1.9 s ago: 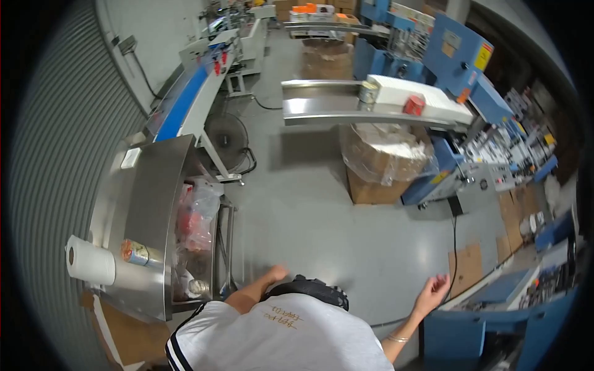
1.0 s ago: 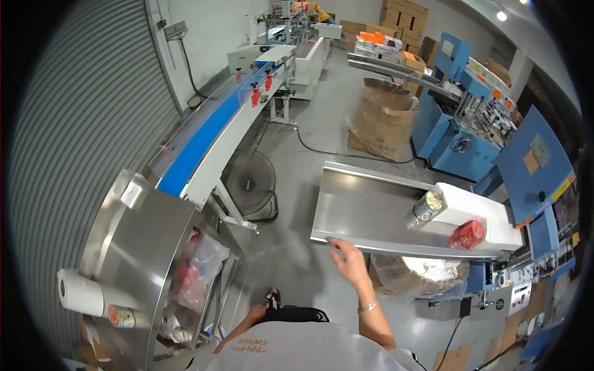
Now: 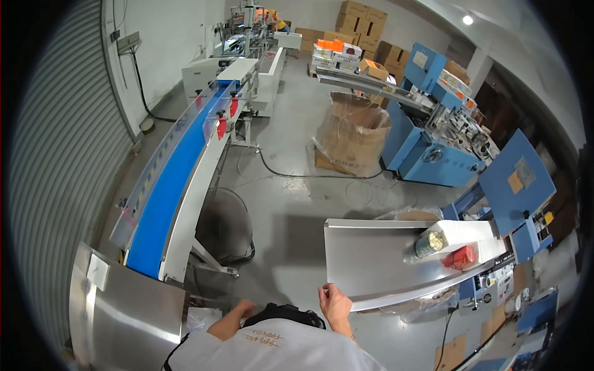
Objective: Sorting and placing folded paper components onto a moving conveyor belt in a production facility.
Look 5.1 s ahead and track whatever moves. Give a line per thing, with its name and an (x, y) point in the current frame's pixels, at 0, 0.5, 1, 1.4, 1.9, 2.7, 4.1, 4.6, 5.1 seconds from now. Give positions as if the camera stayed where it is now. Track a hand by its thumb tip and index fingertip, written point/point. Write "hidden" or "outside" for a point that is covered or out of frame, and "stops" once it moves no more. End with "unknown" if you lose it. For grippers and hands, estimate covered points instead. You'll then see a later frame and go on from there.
left hand: (254, 305)/(252, 310) (253, 298)/(252, 302) (224, 307)/(224, 307) unknown
right hand: (320, 289)/(327, 288) (325, 288)/(330, 285) (321, 287)/(326, 289) (310, 292)/(314, 288) (347, 315)/(347, 310) (391, 302)/(395, 293) (378, 287)/(382, 282) (377, 282)/(380, 281) (389, 276)/(389, 279)

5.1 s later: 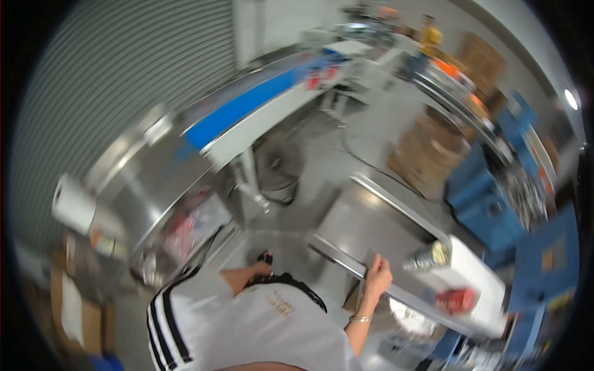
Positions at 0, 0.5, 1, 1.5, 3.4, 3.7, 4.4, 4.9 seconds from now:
left hand: (272, 274)/(268, 274) (265, 268)/(260, 271) stops

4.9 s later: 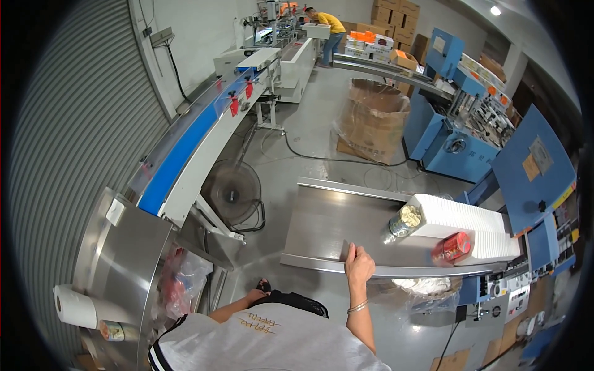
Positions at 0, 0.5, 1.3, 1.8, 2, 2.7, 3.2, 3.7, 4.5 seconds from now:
left hand: (267, 296)/(265, 297) (265, 296)/(263, 297) (244, 254)/(245, 256) (266, 213)/(267, 215) (271, 213)/(271, 215) (291, 137)/(292, 148) (294, 103)/(293, 111) (303, 85)/(304, 92) (308, 65)/(309, 69)

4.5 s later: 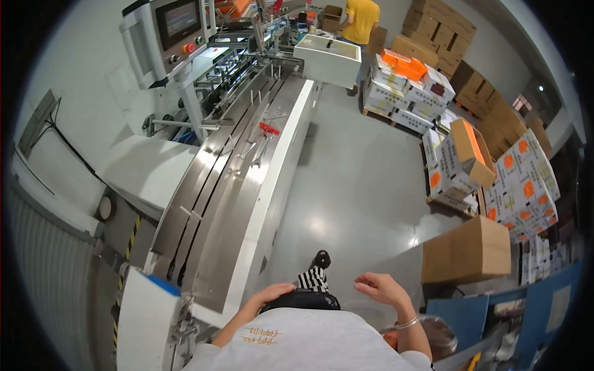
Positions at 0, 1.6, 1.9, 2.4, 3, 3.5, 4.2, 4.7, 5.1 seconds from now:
left hand: (293, 285)/(297, 288) (387, 101)/(384, 105) (393, 95)/(391, 98) (386, 70)/(383, 72) (361, 61)/(358, 63) (330, 64)/(329, 67) (317, 60)/(321, 64) stops
right hand: (358, 285)/(360, 281) (404, 173)/(405, 177) (402, 140)/(401, 142) (384, 114)/(384, 116) (372, 89)/(372, 91) (346, 77)/(346, 79) (325, 42)/(325, 42) (325, 46)/(326, 47) (321, 46)/(322, 47)

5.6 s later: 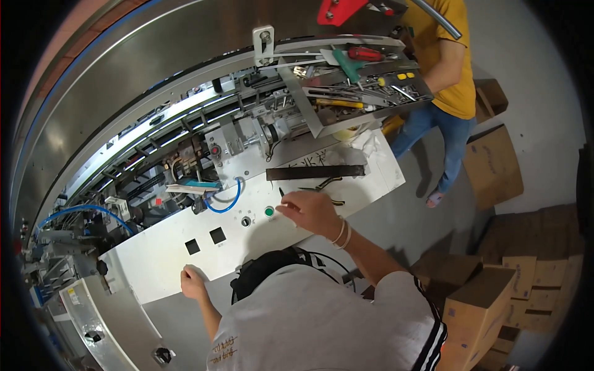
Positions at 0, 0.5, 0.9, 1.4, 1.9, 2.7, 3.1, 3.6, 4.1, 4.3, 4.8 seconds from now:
left hand: (186, 266)/(190, 273) (187, 265)/(191, 271) (186, 266)/(190, 272) (188, 263)/(191, 266) (188, 265)/(193, 271) (194, 145)/(192, 144) (213, 147)/(211, 149) (221, 133)/(215, 130) (222, 133)/(210, 130) (219, 132)/(214, 127) (217, 128)/(217, 130)
right hand: (282, 209)/(289, 205) (291, 205)/(297, 196) (291, 228)/(291, 213) (285, 262)/(282, 255) (258, 231)/(259, 229) (258, 219)/(258, 212) (282, 230)/(283, 222) (275, 238)/(275, 231) (283, 238)/(282, 230) (282, 238)/(282, 231) (282, 241)/(282, 235)

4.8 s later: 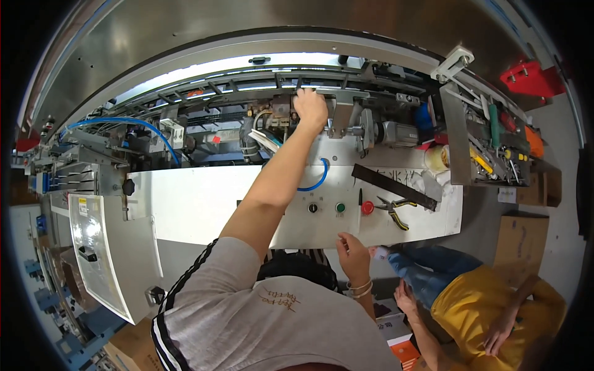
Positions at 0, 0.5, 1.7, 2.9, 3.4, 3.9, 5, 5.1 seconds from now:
left hand: (319, 98)/(318, 99) (300, 90)/(299, 89) (304, 92)/(302, 93) (257, 238)/(257, 243) (250, 235)/(251, 242) (250, 234)/(250, 239) (298, 222)/(300, 221) (294, 222)/(294, 218)
right hand: (340, 242)/(342, 236) (344, 243)/(346, 236) (351, 245)/(353, 239) (362, 99)/(366, 93) (347, 96)/(356, 93) (364, 92)/(366, 89) (310, 215)/(308, 213) (301, 216)/(298, 215)

